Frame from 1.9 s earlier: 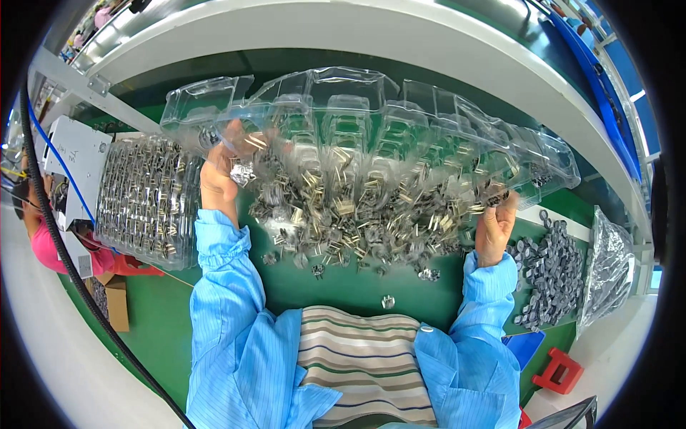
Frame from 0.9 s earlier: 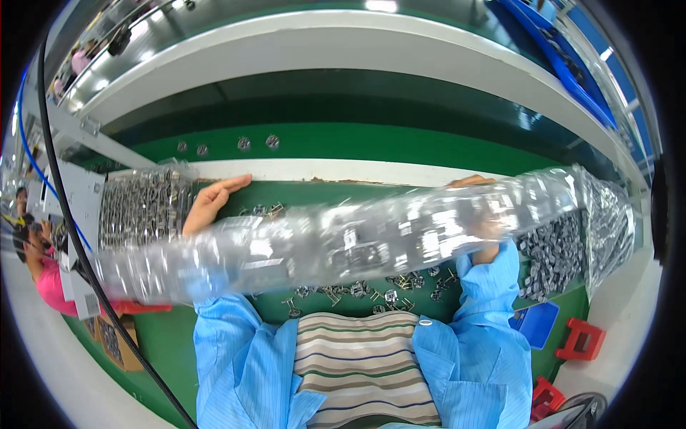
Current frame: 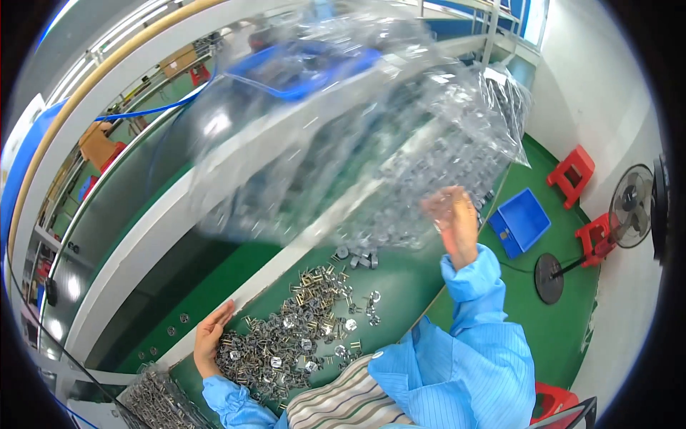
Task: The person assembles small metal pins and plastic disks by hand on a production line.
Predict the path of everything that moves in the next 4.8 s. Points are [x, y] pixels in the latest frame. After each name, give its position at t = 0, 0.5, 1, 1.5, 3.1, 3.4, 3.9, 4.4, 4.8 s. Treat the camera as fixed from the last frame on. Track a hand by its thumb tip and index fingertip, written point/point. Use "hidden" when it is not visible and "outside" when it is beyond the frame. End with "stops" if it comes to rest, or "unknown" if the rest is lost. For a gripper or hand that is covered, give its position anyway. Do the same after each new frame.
clear plastic tray: [354, 139] [456, 108] [451, 75] [428, 43] [371, 25] [356, 27] hidden hidden hidden
pile of metal pin parts: [284, 335] [284, 335] [284, 335] [284, 335] [284, 335] [284, 335] [284, 335] [299, 333] [322, 326]
left hand: [219, 324]/[225, 303] [243, 316]/[248, 290] [225, 317]/[228, 293] [192, 348]/[187, 333] [198, 343]/[198, 333] [203, 339]/[204, 329] [230, 324]/[235, 312] [253, 305]/[260, 292] [303, 281]/[304, 259]
right hand: [458, 191]/[441, 191] [497, 169]/[482, 167] [484, 91]/[476, 90] [438, 26]/[432, 32] [395, 49]/[395, 41] [392, 46]/[395, 27] [353, 251]/[342, 251] [334, 264]/[328, 255] [325, 262]/[320, 245]

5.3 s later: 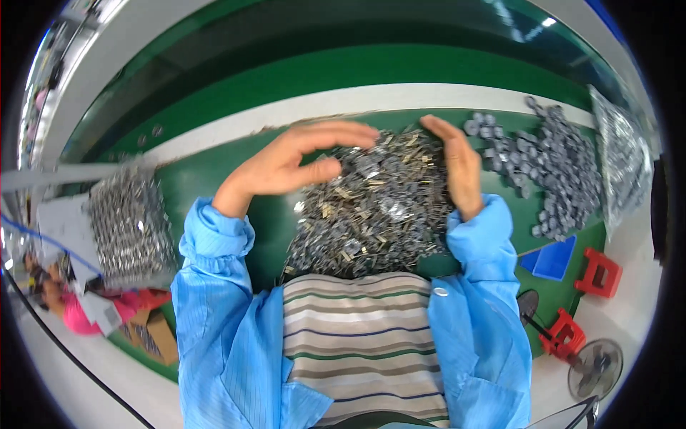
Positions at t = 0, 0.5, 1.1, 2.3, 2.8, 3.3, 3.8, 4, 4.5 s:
metal pin part with gray disk: hidden hidden hidden hidden hidden hidden [415, 148] [417, 143] [430, 139]
left hand: [347, 177]/[374, 145] [223, 333]/[230, 330] [297, 269]/[275, 232] [389, 174]/[410, 173] [384, 146]/[391, 121] [396, 148]/[412, 122] [393, 147]/[402, 123] stops
right hand: [451, 137]/[432, 120] [418, 336]/[386, 312] [408, 282]/[435, 223] [424, 133]/[418, 107] [474, 123]/[476, 112] [430, 158]/[431, 155] [423, 146]/[429, 141] [425, 155]/[427, 146] [437, 141]/[440, 140]

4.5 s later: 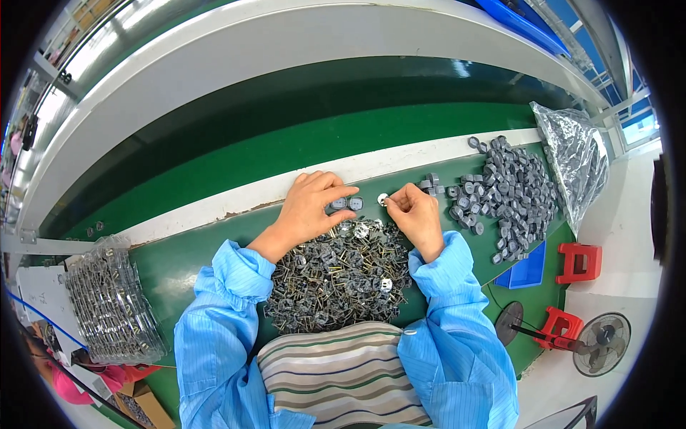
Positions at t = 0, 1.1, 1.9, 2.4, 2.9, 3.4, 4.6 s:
metal pin part with gray disk: [384, 199] [359, 201] [360, 201] [361, 203] [366, 183] [337, 141] [317, 143]
right hand: [391, 202]/[394, 199] [366, 199]/[370, 196] [362, 210]/[361, 193] [366, 212]/[361, 195] [388, 193]/[393, 173] [338, 150]/[335, 132] [380, 197]/[385, 197]

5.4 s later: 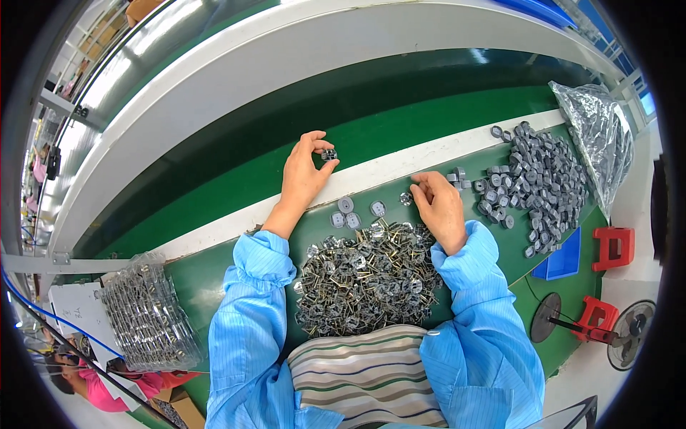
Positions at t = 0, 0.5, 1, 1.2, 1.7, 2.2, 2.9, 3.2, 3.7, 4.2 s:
metal pin part with gray disk: [329, 154] [380, 190] [381, 193] [381, 194] [299, 144] [278, 153] stops
metal pin part with gray disk: [406, 198] [407, 198] [407, 198] [409, 198] [409, 198] [403, 200] [387, 210] [381, 215] [395, 205] [384, 203]
left hand: [337, 161]/[322, 134] [383, 204]/[378, 158] [383, 208]/[383, 165] [382, 207]/[384, 167] [303, 151]/[295, 133] [368, 215]/[385, 196] [379, 206]/[384, 198] [378, 201]/[383, 194] [381, 213]/[385, 193] [385, 216]/[383, 196]
right hand: [414, 189]/[416, 180] [399, 208]/[393, 194] [400, 210]/[387, 198] [404, 207]/[382, 197] [415, 204]/[408, 190] [408, 200]/[408, 194] [395, 209]/[400, 206] [386, 219]/[389, 212] [400, 198]/[404, 195] [390, 199]/[394, 194]

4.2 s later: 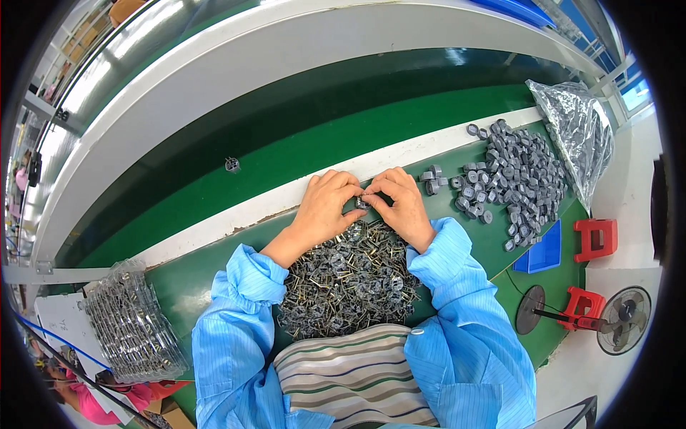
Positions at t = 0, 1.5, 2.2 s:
handful of gray plastic disks: [324, 215] [324, 215] [350, 197]
metal pin part with gray disk: [361, 202] [273, 159] [273, 159]
left hand: [362, 215]/[360, 196] [314, 216]/[329, 195] [361, 209]/[361, 185]
right hand: [367, 198]/[371, 194] [374, 219]/[363, 212] [384, 201]/[386, 197]

